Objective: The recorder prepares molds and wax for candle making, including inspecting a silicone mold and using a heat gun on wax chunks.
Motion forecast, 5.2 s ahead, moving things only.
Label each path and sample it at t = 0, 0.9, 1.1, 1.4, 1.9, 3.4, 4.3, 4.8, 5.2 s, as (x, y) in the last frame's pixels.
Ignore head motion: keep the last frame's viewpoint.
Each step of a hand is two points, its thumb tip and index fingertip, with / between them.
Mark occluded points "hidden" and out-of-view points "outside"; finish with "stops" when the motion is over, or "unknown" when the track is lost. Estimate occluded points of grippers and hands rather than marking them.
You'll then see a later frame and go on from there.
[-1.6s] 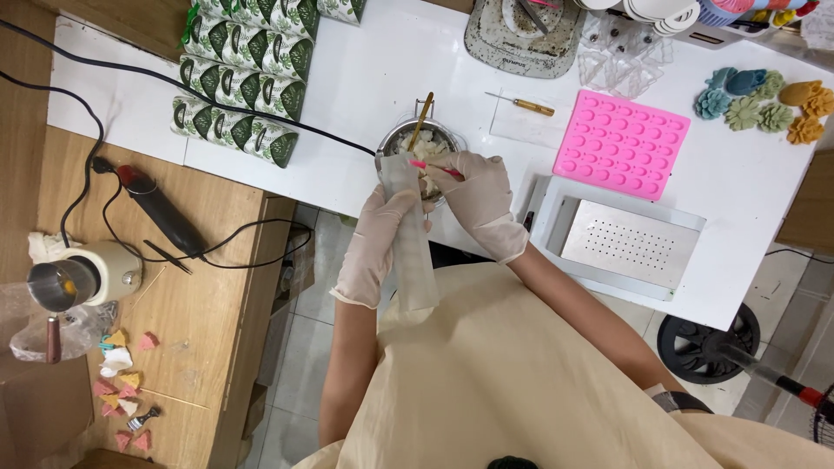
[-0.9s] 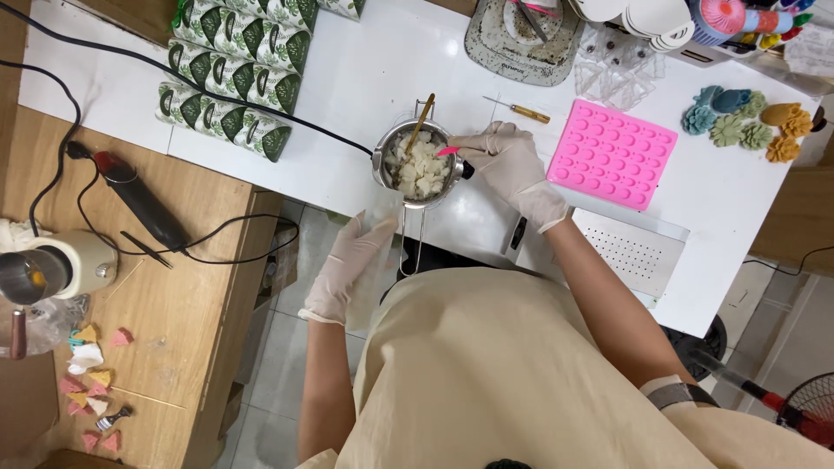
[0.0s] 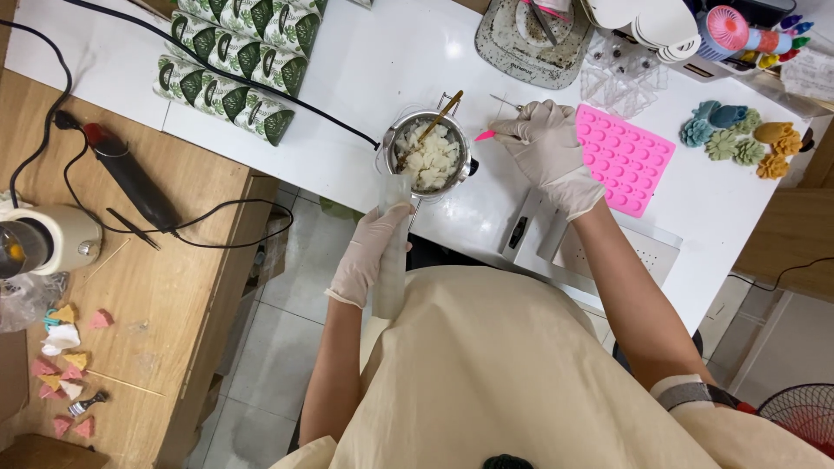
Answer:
long translucent silicone mold: (392, 245) (395, 247) (392, 248) (379, 243) (405, 236) (404, 229) (407, 228) (405, 225) (399, 222)
pink plastic scraper tool: (495, 133) (501, 123) (491, 130) (451, 167) (433, 183) (438, 181) stops
left hand: (410, 208)/(407, 212) (406, 209)/(408, 213) (401, 207)/(403, 210) (387, 202)/(383, 204) (418, 190)/(415, 184) (423, 190)/(410, 178) (426, 183)/(414, 182) (424, 193)/(402, 170) (427, 192)/(414, 174)
right hand: (497, 142)/(493, 126) (501, 124)/(513, 121) (492, 133)/(494, 127) (456, 174)/(455, 163) (438, 189)/(429, 174) (448, 189)/(440, 177) (441, 182)/(437, 162) (447, 186)/(438, 165) (455, 189)/(439, 169)

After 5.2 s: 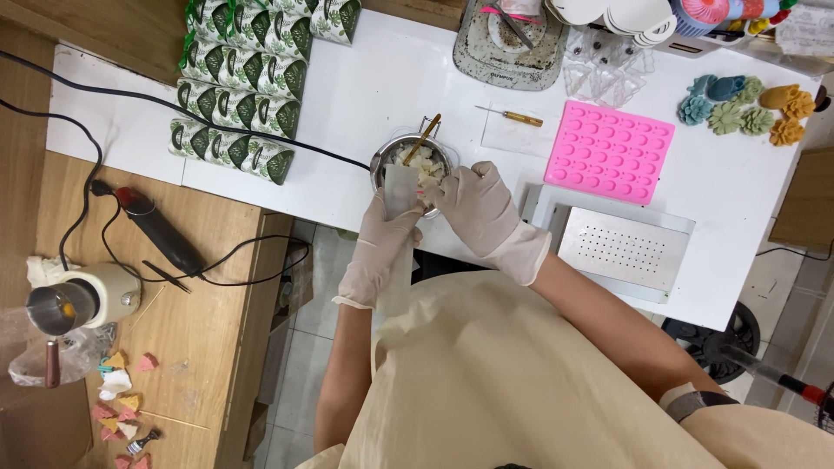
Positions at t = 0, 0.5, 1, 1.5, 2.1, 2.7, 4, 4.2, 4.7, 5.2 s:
pink plastic scraper tool: (430, 191) (430, 194) (431, 188) (433, 182) (440, 187) (443, 178) (432, 190) (435, 190) (440, 191) (442, 178)
left hand: (422, 208)/(409, 192) (427, 207)/(412, 189) (422, 221)/(390, 200) (416, 209)/(403, 195) (423, 215)/(415, 199) (426, 217)/(418, 205) (425, 222)/(408, 196) (425, 221)/(409, 196) (398, 193)/(412, 192) (400, 196)/(412, 194)
right hand: (449, 202)/(430, 185) (436, 207)/(438, 195) (423, 193)/(432, 194) (438, 185)/(438, 176) (436, 188)/(437, 178) (442, 182)/(442, 174) (437, 190)/(438, 191) (435, 191)/(436, 183) (442, 191)/(440, 178) (436, 183)/(438, 184)

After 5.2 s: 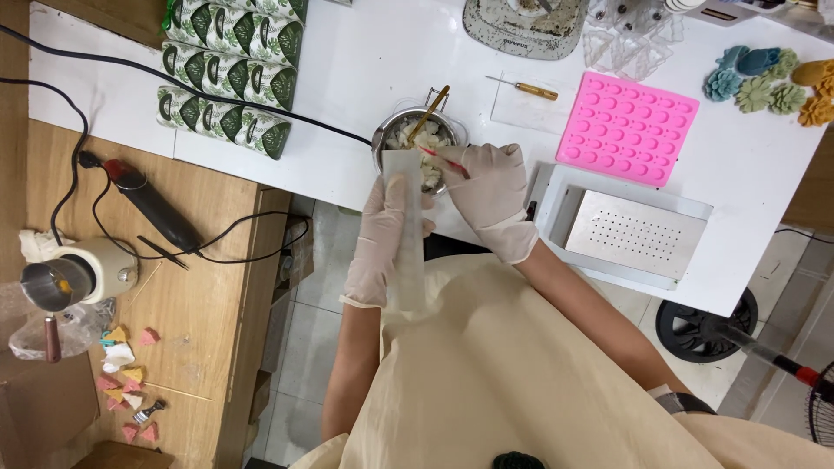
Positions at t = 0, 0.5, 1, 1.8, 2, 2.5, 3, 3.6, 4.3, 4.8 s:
long translucent silicone mold: (407, 231) (379, 244) (383, 247) (366, 247) (368, 248) (364, 234) (439, 260) (432, 293) (386, 193) (394, 163)
pink plastic scraper tool: (444, 159) (458, 133) (464, 126) (455, 116) (484, 100) (449, 146) (486, 245) (507, 311) (422, 160) (435, 156)
left hand: (400, 178)/(412, 175) (407, 225)/(381, 205) (410, 220)/(392, 211) (396, 225)/(380, 213) (396, 227)/(379, 212) (381, 208)/(381, 196) (447, 266)/(440, 231) (447, 304)/(458, 259) (316, 150)/(367, 127) (366, 124)/(380, 99)
right hand: (437, 164)/(440, 166) (459, 130)/(468, 130) (466, 127)/(478, 126) (455, 122)/(450, 112) (489, 104)/(488, 98) (449, 165)/(449, 151) (452, 269)/(447, 226) (449, 312)/(454, 266) (430, 166)/(435, 174) (440, 185)/(432, 195)

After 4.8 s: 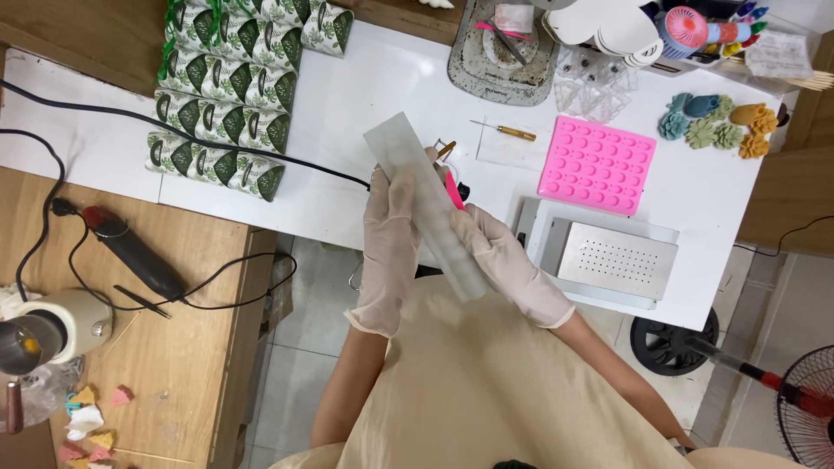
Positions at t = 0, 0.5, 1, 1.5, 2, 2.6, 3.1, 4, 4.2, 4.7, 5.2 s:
long translucent silicone mold: (425, 207) (423, 214) (422, 217) (421, 223) (415, 221) (413, 215) (422, 221) (448, 233) (455, 236) (438, 231) (371, 246)
pink plastic scraper tool: (456, 198) (459, 172) (446, 185) (441, 194) (435, 205) (436, 215) (445, 212) (476, 209) (475, 232) (475, 263) (491, 223)
left hand: (404, 172)/(409, 148) (403, 170)/(423, 170) (405, 168)/(424, 172) (413, 175)/(433, 178) (400, 170)/(423, 184) (392, 167)/(409, 168) (400, 171)/(421, 173) (421, 184)/(450, 179) (425, 184)/(454, 168) (406, 188)/(451, 171) (340, 210)/(377, 210)
right hand: (463, 225)/(452, 234) (465, 184)/(470, 179) (453, 189)/(455, 186) (452, 196)/(444, 184) (443, 211)/(434, 197) (444, 217)/(437, 206) (455, 213)/(442, 204) (485, 211)/(470, 198) (487, 230)/(473, 219) (488, 269)/(475, 255) (500, 229)/(484, 216)

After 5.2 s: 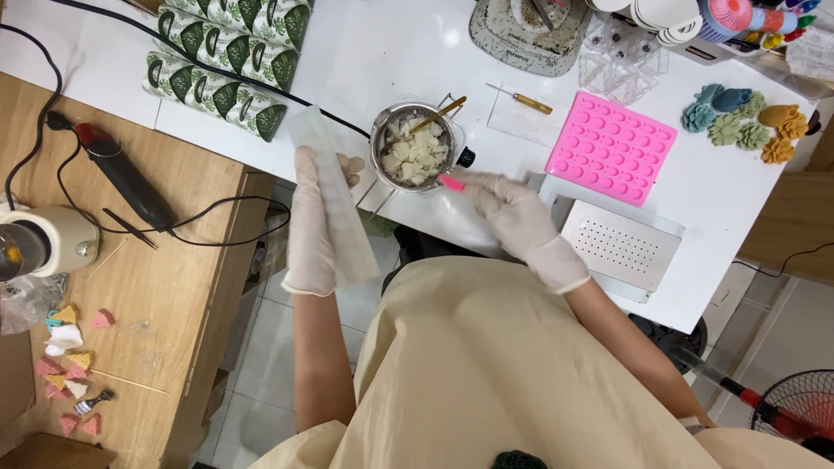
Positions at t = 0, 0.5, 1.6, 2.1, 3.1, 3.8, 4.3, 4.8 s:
long translucent silicone mold: (334, 195) (361, 233) (363, 235) (331, 229) (418, 175) (392, 148) (385, 139) (389, 109)
pink plastic scraper tool: (463, 188) (462, 124) (466, 119) (527, 114) (435, 142) (417, 157) (412, 146) (416, 109)
left hand: (301, 152)/(345, 160) (368, 200)/(386, 212) (374, 200)/(371, 206) (328, 198)/(336, 199) (381, 123)/(445, 113) (353, 113)/(385, 74) (342, 94)/(377, 65) (368, 79)/(374, 49)
right hand: (470, 195)/(456, 181) (467, 128)/(454, 121) (458, 115)/(475, 109) (519, 116)/(532, 113) (458, 147)/(440, 134) (417, 159)/(414, 144) (420, 153)/(410, 137) (436, 121)/(413, 92)

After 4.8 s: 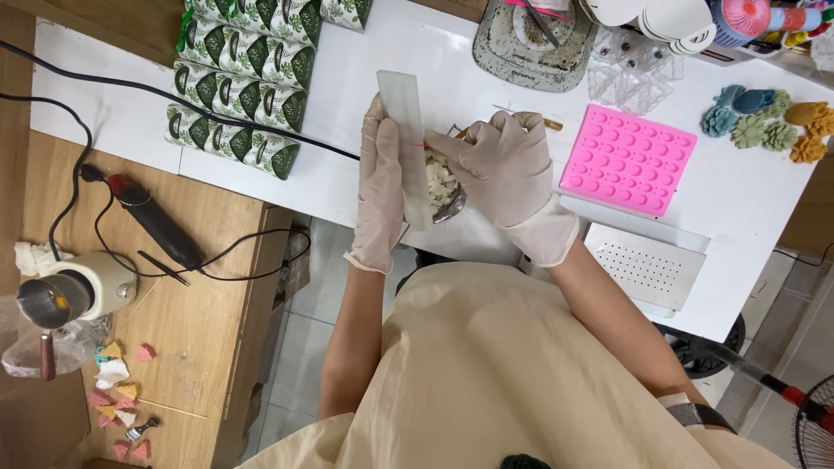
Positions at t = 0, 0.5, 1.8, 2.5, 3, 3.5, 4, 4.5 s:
long translucent silicone mold: (408, 150) (389, 131) (392, 126) (378, 121) (423, 166) (425, 211) (304, 348) (333, 266)
pink plastic scraper tool: (434, 147) (455, 177) (435, 183) (459, 199) (504, 133) (521, 131) (594, 151) (604, 140)
left hand: (388, 126)/(391, 93) (366, 103)/(366, 75) (368, 79)/(384, 52) (314, 61)/(383, 33) (384, 111)/(449, 81) (386, 143)/(448, 130) (258, 299)/(285, 300) (265, 242)/(317, 221)
right hand: (454, 157)/(431, 132) (468, 187)/(456, 177) (450, 185)/(429, 177) (466, 215)/(452, 208) (498, 148)/(497, 123) (515, 138)/(509, 109) (606, 149)/(608, 149) (488, 199)/(474, 195)

